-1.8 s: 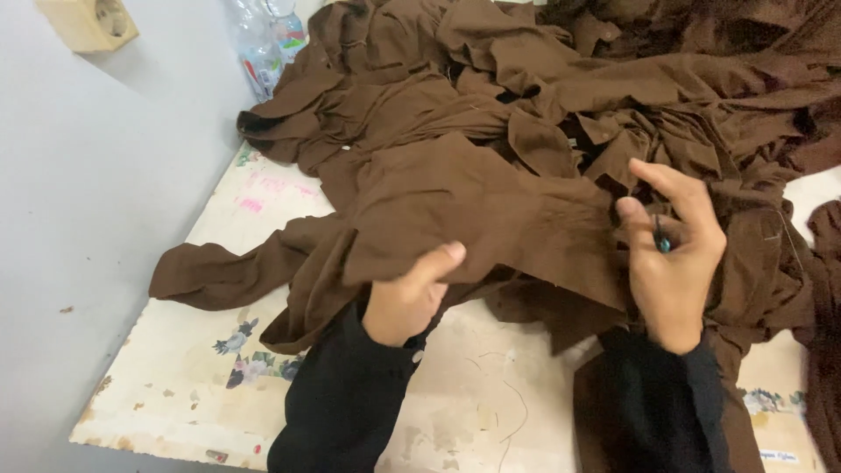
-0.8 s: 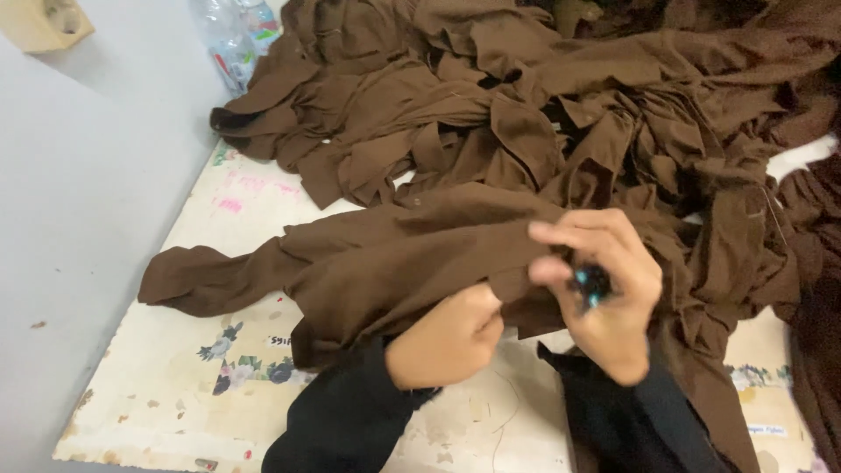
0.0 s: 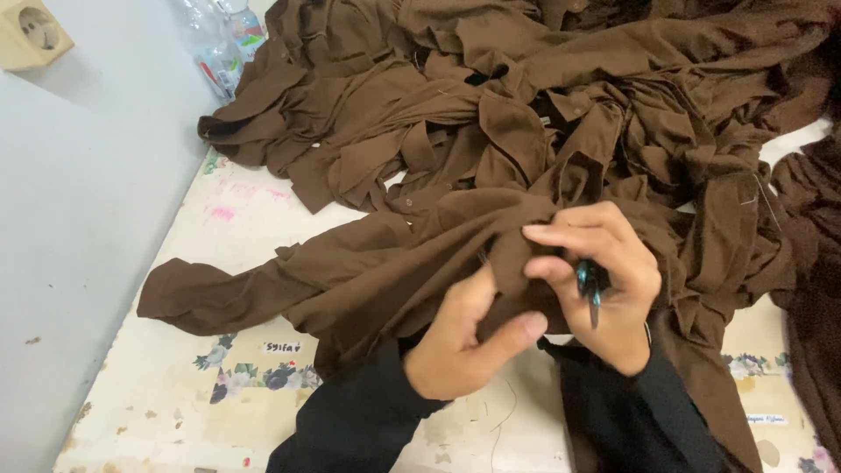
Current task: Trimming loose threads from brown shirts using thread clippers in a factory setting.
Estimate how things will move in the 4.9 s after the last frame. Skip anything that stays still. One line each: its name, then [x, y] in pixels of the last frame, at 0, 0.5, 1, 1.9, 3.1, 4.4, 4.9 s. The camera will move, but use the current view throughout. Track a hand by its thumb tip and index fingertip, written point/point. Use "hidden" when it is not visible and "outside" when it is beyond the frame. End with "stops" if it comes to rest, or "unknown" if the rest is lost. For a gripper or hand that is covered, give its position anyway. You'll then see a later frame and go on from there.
brown shirt: [420, 263] [405, 266] [407, 264] [405, 263] [430, 261] [433, 250] [430, 242]
teal and black thread clippers: [589, 286] [552, 315] [555, 288] [557, 308] [450, 469] [552, 318] [531, 304]
left hand: [539, 314]/[547, 243] [476, 291]/[495, 298] [472, 281]/[480, 307] [490, 272]/[506, 232] [386, 211]/[409, 190] [447, 271]/[442, 191] [423, 263]/[377, 186]
right hand: [533, 261]/[531, 233] [507, 331]/[540, 265] [529, 303]/[551, 255] [556, 317]/[563, 281] outside/[426, 470] [508, 372]/[535, 284] [488, 307]/[513, 287]

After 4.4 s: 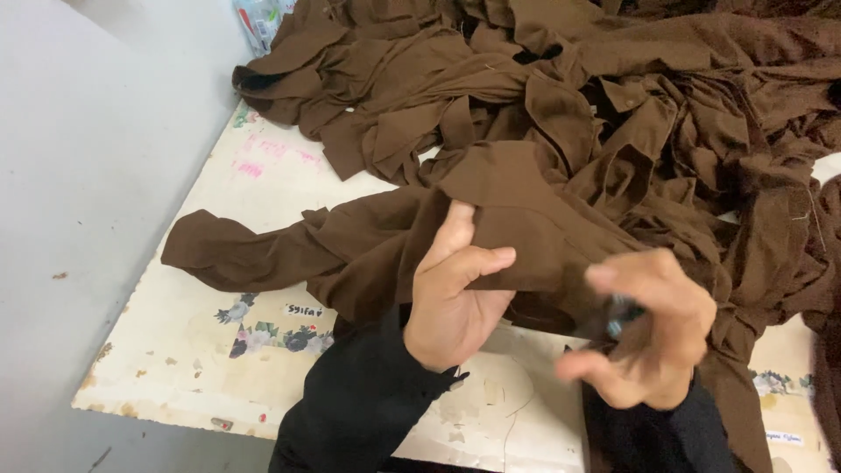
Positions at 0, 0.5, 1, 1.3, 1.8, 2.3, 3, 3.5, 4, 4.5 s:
brown shirt: [493, 230] [491, 221] [482, 222] [483, 226] [531, 282] [494, 269] [447, 309] [430, 270] [435, 272] [430, 266]
teal and black thread clippers: [618, 315] [593, 298] [562, 291] [586, 299] [680, 244] [637, 276] [571, 301] [546, 311] [540, 321] [547, 326]
left hand: [508, 253]/[508, 168] [483, 242]/[438, 156] [500, 258]/[487, 233] [503, 260]/[471, 188] [521, 256]/[514, 269] [429, 237]/[431, 298] [306, 317]/[278, 361] [477, 337]/[480, 319] [462, 368]/[454, 347] [425, 310]/[433, 326]
right hand: [562, 365]/[601, 278] [540, 295]/[579, 278] [525, 290]/[535, 271] [533, 299]/[603, 257] [631, 220]/[626, 250] [555, 300]/[572, 253] [679, 317]/[677, 319] [558, 318]/[530, 300] [539, 316]/[521, 309] [561, 331]/[526, 313]

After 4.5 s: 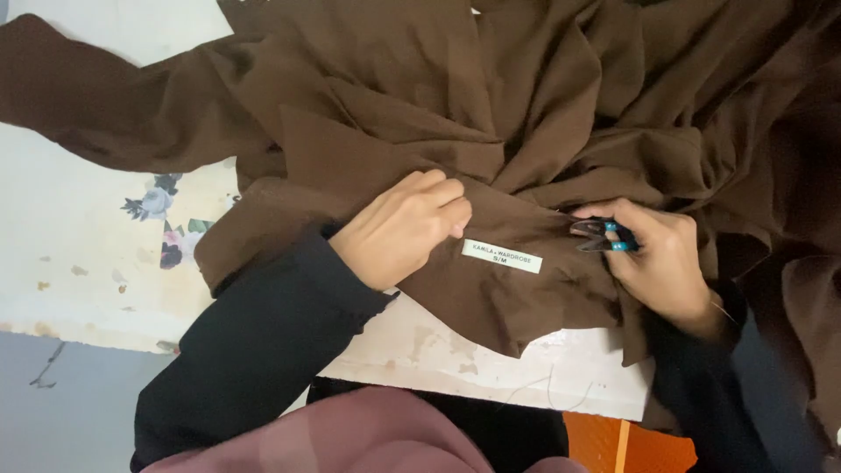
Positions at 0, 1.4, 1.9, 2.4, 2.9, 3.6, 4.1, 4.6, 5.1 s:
brown shirt: [447, 138] [439, 162] [446, 151] [459, 161] [464, 155] [486, 147] [490, 166] stops
teal and black thread clippers: [605, 236] [534, 288] [627, 237] [613, 239] [619, 234] [704, 235] [651, 285] [605, 307] [630, 335]
left hand: [437, 212]/[446, 239] [500, 252]/[501, 265] [497, 244]/[525, 258] [526, 291]/[545, 274] [554, 258]/[547, 257] [559, 258]/[535, 260] [574, 293]/[572, 284] [561, 282]/[561, 281] [553, 272]/[548, 270]
right hand: [622, 245]/[579, 216] [506, 290]/[513, 286] [595, 227]/[610, 200] [580, 226]/[587, 200] [588, 222]/[591, 202] [678, 208]/[638, 257] [589, 271]/[582, 268] [573, 274]/[576, 286] [567, 314]/[559, 315]

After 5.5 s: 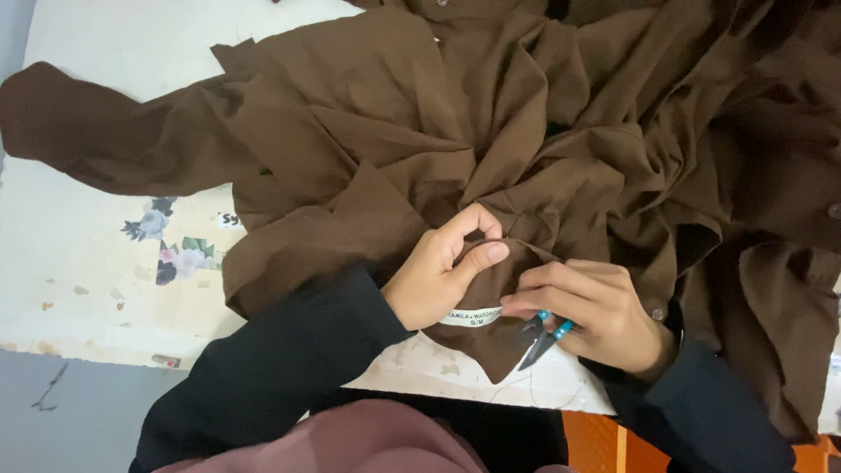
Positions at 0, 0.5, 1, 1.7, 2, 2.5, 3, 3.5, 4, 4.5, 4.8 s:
brown shirt: [440, 171] [440, 171] [441, 174] [445, 177] [444, 177] [445, 175] [449, 168] [438, 192] [543, 211] [571, 271] [619, 278]
teal and black thread clippers: [547, 332] [591, 281] [555, 241] [552, 245] [552, 245] [553, 245] [575, 261] [635, 238] outside outside outside
left hand: [502, 250]/[498, 250] [509, 250]/[502, 247] [492, 337]/[469, 309] [498, 270]/[491, 280] [491, 297]/[498, 285] [491, 269]/[494, 264] [469, 213]/[473, 217] [382, 156]/[429, 168] unknown
right hand: [514, 302]/[509, 307] [546, 261]/[557, 266] [527, 233]/[530, 215] [529, 234]/[523, 221] [531, 234]/[525, 221] [528, 235]/[523, 220] [560, 270]/[536, 229] [591, 268]/[583, 185] outside outside unknown

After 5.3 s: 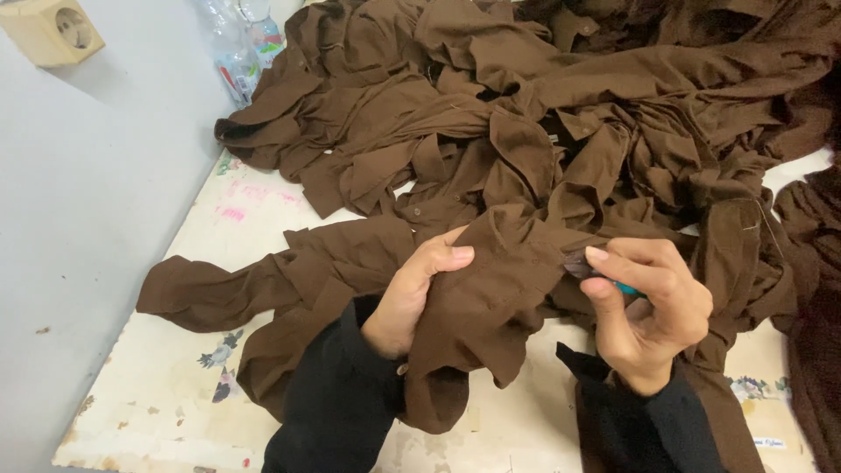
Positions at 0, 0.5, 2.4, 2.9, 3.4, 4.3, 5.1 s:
brown shirt: [473, 296] [475, 297] hidden [488, 237] [476, 279] [434, 389] [436, 353]
teal and black thread clippers: [605, 276] [604, 275] [444, 403] outside [707, 255] [496, 364] [571, 293]
right hand: [590, 272]/[600, 257] [593, 274]/[597, 257] [383, 387]/[434, 297] [829, 177]/outside [790, 270]/[794, 260] [469, 374]/[468, 353] [536, 292]/[539, 293]

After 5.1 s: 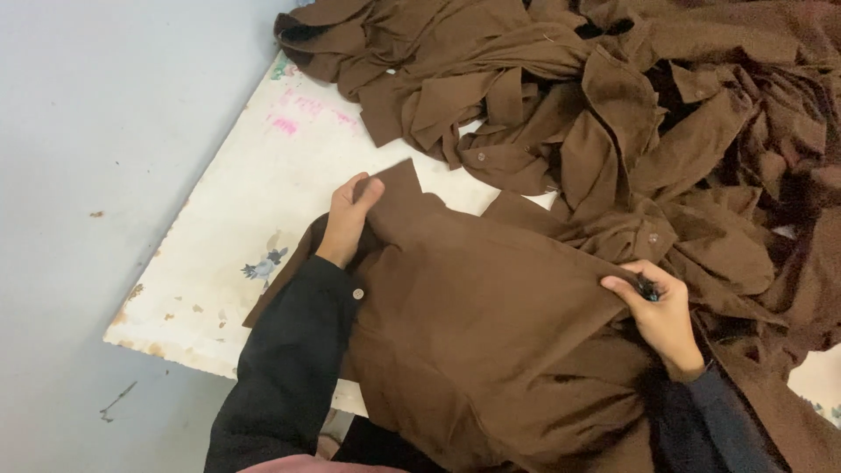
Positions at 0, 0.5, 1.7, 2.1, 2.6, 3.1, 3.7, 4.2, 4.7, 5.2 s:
brown shirt: [486, 322] [494, 309] [522, 330] [521, 322] [494, 319] [570, 302] [608, 322] [620, 306] [623, 326] [626, 327]
teal and black thread clippers: [647, 289] [642, 277] [729, 288] [741, 289] [692, 301] [743, 210] [750, 225] [743, 215] [695, 206] [812, 268]
left hand: [377, 179]/[381, 180] [385, 176]/[363, 194] [410, 211]/[402, 219] [403, 197]/[389, 221] [309, 149]/[304, 177] [630, 204]/[639, 136] [681, 216]/[652, 235] [638, 182]/[639, 198] [650, 206]/[650, 208] [655, 225]/[634, 245]
right hand: [605, 279]/[608, 282] [599, 267]/[606, 264] [720, 282]/[702, 266] [704, 269]/[708, 293] [660, 308]/[672, 306] [666, 213]/[668, 208] [685, 191]/[673, 183] [714, 225]/[734, 176] [684, 201]/[695, 185] [724, 238]/[716, 257]

